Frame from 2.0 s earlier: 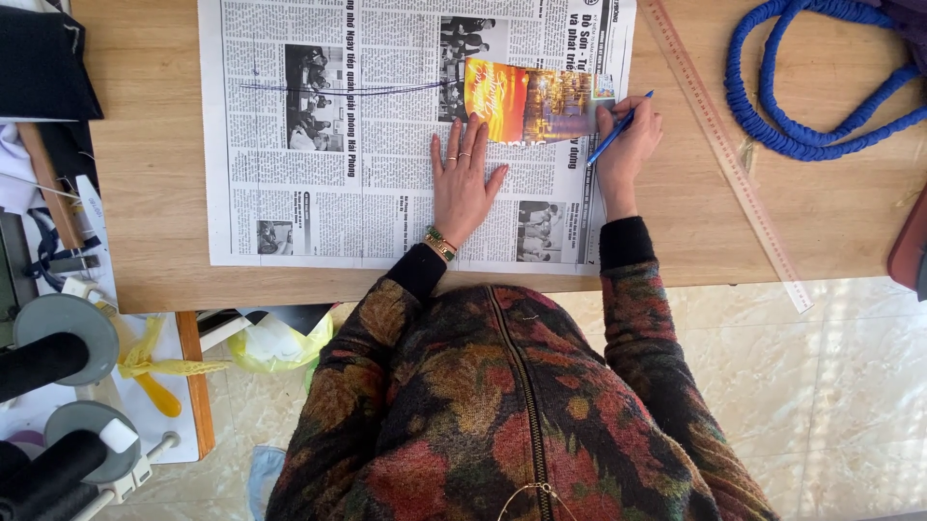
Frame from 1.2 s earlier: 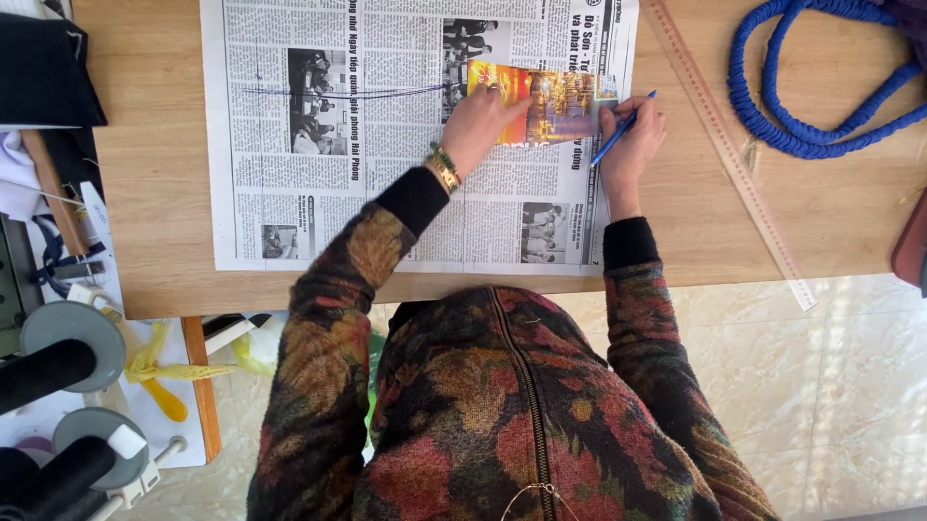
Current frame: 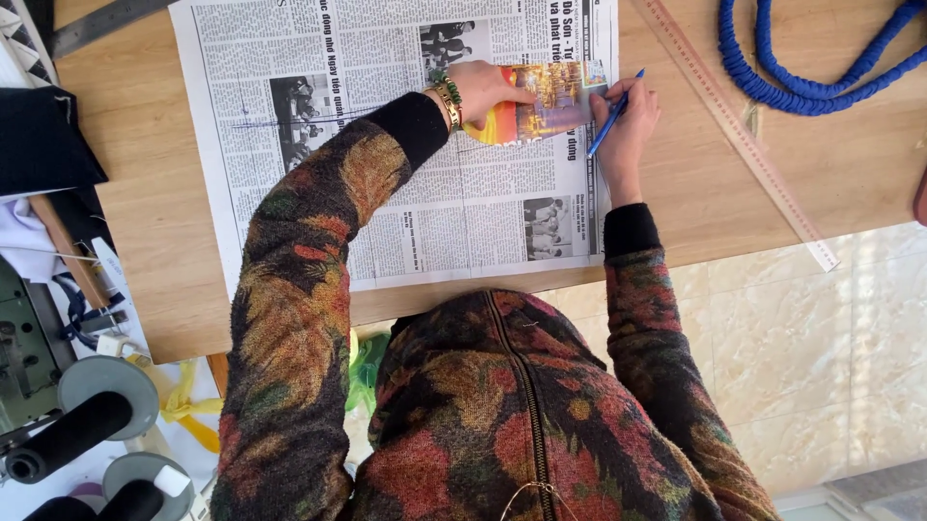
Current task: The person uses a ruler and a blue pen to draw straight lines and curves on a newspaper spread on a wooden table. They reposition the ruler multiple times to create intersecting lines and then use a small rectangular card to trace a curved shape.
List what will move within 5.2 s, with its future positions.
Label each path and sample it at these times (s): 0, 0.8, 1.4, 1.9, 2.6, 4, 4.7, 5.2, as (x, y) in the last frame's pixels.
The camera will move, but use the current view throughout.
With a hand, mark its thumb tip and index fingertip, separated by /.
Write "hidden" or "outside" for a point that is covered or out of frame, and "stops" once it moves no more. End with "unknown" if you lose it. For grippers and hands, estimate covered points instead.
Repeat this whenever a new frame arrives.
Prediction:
blue pen: (614, 114) (615, 115) (486, 164) (450, 147) (567, 152) (473, 161) (516, 167) (652, 126)
left hand: (478, 125)/(532, 101) (524, 135)/(559, 124) (475, 137)/(558, 132) (542, 141)/(550, 108) (478, 138)/(560, 133) (475, 137)/(562, 128) (477, 137)/(558, 132) (490, 137)/(563, 128)
right hand: (594, 94)/(610, 95) (599, 96)/(612, 92) (468, 156)/(470, 145) (461, 138)/(456, 117) (553, 146)/(552, 145) (461, 151)/(463, 143) (498, 161)/(498, 155) (638, 114)/(632, 114)

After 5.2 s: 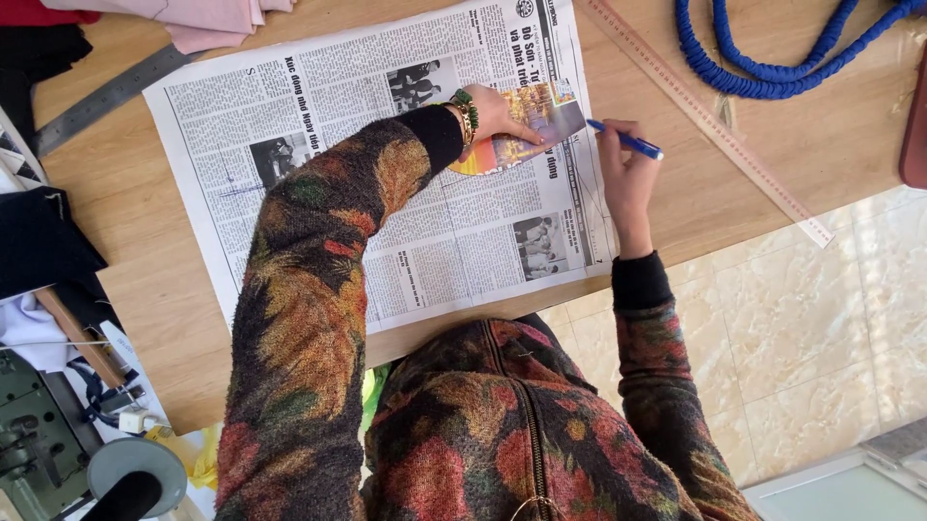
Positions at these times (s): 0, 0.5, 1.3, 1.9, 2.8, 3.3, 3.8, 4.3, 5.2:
blue pen: (626, 139) (571, 110) (568, 88) (563, 47) (552, 63) stops
colorful curved template card: (516, 127) (503, 123) (501, 116) (508, 105) (503, 116) stops
left hand: (470, 166)/(540, 146) (477, 148)/(519, 118) (527, 262)/(526, 232) (521, 207)/(503, 179) (530, 199)/(500, 176) (526, 197)/(497, 175) (528, 201)/(483, 170) (528, 199)/(477, 171) (530, 199)/(475, 172)
right hand: (610, 129)/(604, 130) (539, 147)/(544, 89) (546, 139)/(547, 84) (540, 72)/(535, 66) (532, 89)/(524, 74) (533, 89)/(525, 73) (530, 94)/(524, 78) stops

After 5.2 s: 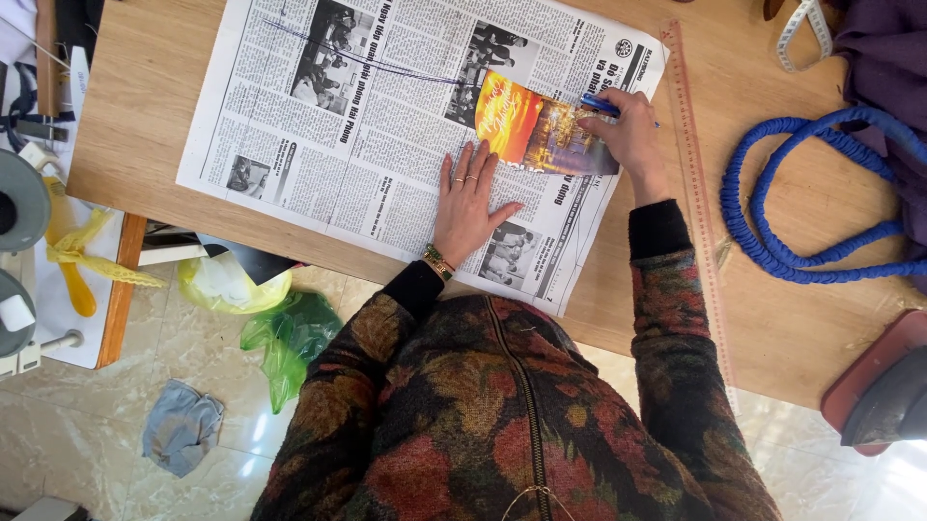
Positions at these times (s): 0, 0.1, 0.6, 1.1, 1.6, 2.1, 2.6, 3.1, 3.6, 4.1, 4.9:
blue pen: (614, 110) (614, 110) (614, 111) (614, 112) (613, 113) (613, 117) (613, 115) (617, 117) (618, 124) (529, 199) (467, 161)
left hand: (525, 204)/(495, 152) (524, 204)/(495, 153) (525, 204)/(494, 153) (525, 204)/(495, 154) (525, 205)/(495, 153) (524, 205)/(494, 154) (524, 204)/(494, 154) (507, 169)/(497, 160) (497, 142)/(538, 139) (504, 163)/(550, 160) (497, 159)/(552, 157)
right hand: (579, 122)/(587, 105) (579, 121)/(587, 106) (580, 123)/(587, 103) (579, 121)/(589, 105) (580, 125)/(591, 105) (580, 126)/(591, 108) (580, 126)/(590, 108) (584, 126)/(594, 105) (586, 123)/(599, 107) (539, 183)/(519, 190) (463, 150)/(461, 148)

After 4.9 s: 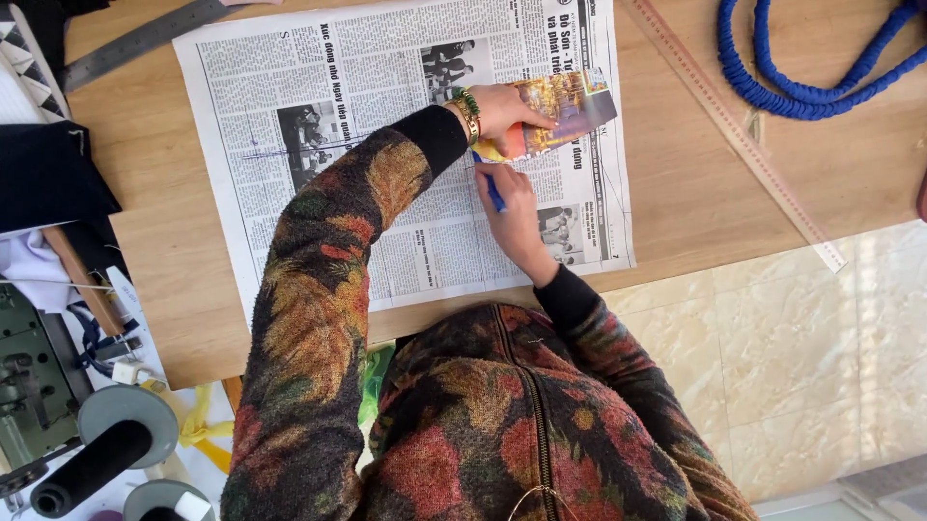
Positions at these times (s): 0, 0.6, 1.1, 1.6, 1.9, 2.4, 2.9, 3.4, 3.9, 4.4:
blue pen: (488, 182) (553, 181) (528, 197) (590, 161) (641, 142) (606, 128) (603, 78) (610, 75) (780, 57) (771, 173)
colorful curved template card: (543, 116) (540, 115) (530, 115) (529, 112) (527, 111) (515, 123) (521, 141) (562, 143) (792, 85) (803, 191)
left hand: (504, 161)/(553, 131) (513, 160)/(554, 131) (529, 151)/(558, 126) (522, 156)/(557, 126) (521, 155)/(556, 125) (526, 156)/(551, 114) (521, 261)/(523, 240) (535, 240)/(521, 206) (534, 237)/(518, 199) (538, 234)/(522, 194)
right hand: (479, 175)/(477, 174) (539, 172)/(534, 175) (518, 189)/(516, 192) (579, 149)/(577, 161) (638, 128)/(632, 134) (574, 130)/(594, 98) (559, 124)/(570, 82) (567, 113)/(577, 82) (769, 50)/(772, 44) (758, 189)/(783, 173)

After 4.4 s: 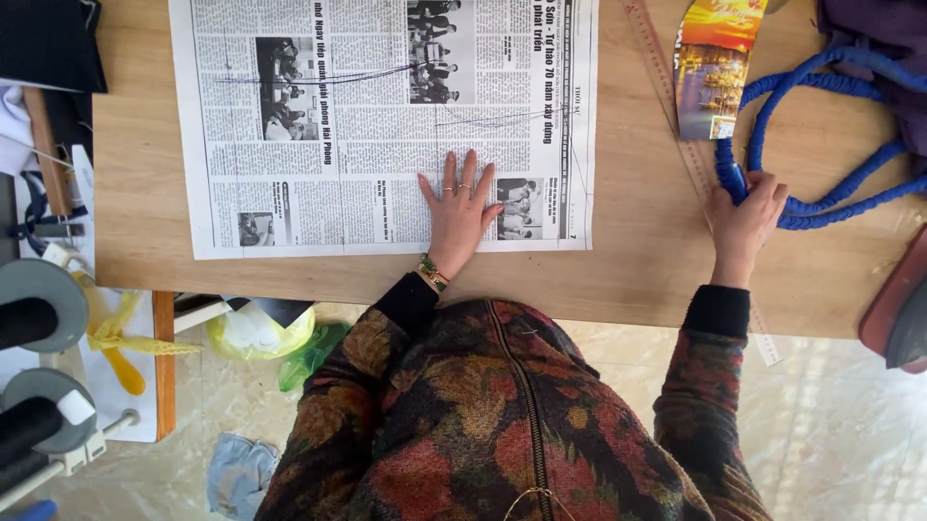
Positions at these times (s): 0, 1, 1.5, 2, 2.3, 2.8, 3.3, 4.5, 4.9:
blue pen: (739, 179) (697, 243) (590, 397) (579, 374) (578, 341) (583, 335) (582, 332) (627, 220) (617, 216)
clear ruler with red markings: (698, 171) (675, 180) (581, 371) (574, 371) (572, 371) (571, 370) (570, 368) (554, 345) (556, 343)
left hand: (505, 206)/(493, 161) (502, 208)/(495, 168) (549, 240)/(559, 200) (563, 253)/(577, 217) stops
right hand: (725, 193)/(749, 180) (683, 230)/(689, 235) (585, 373)/(577, 388) (576, 355)/(577, 355) (575, 322)/(583, 323) (578, 319)/(587, 317) (577, 317)/(585, 315) (616, 195)/(610, 198) (610, 194)/(604, 199)

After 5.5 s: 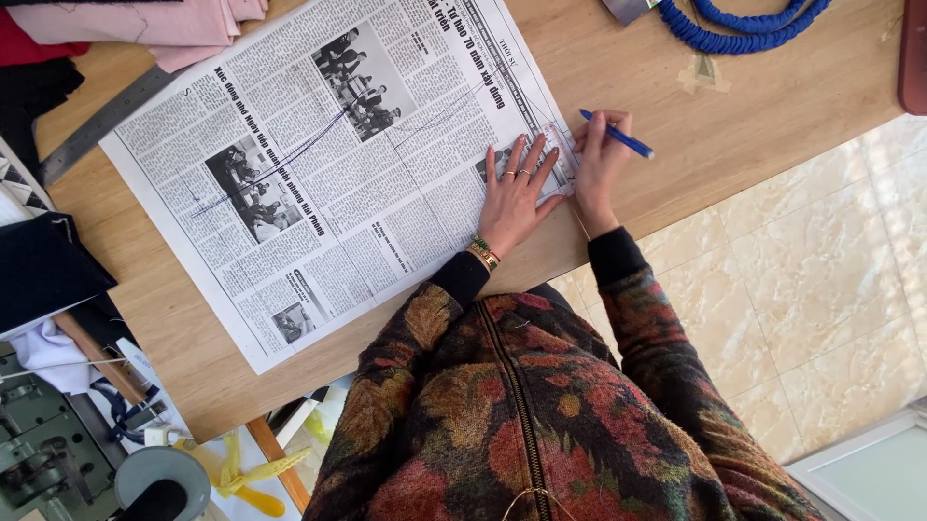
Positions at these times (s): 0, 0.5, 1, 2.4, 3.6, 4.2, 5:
blue pen: (617, 135) (636, 308) (592, 272) (569, 235) (623, 253) (662, 304) (650, 282)
clear ruler with red markings: (607, 279) (627, 295) (544, 209) (402, 277) (521, 170) (644, 292) (639, 283)
left hand: (566, 194)/(558, 149) (565, 193)/(558, 147) (532, 191)/(552, 195) (452, 247)/(433, 245) (546, 195)/(553, 197) (565, 192)/(564, 153) (566, 192)/(559, 150)
right hand: (601, 114)/(592, 116) (608, 297)/(630, 296) (556, 261)/(573, 255) (556, 224)/(558, 224) (584, 230)/(616, 234) (642, 279)/(660, 295) (631, 260)/(644, 272)

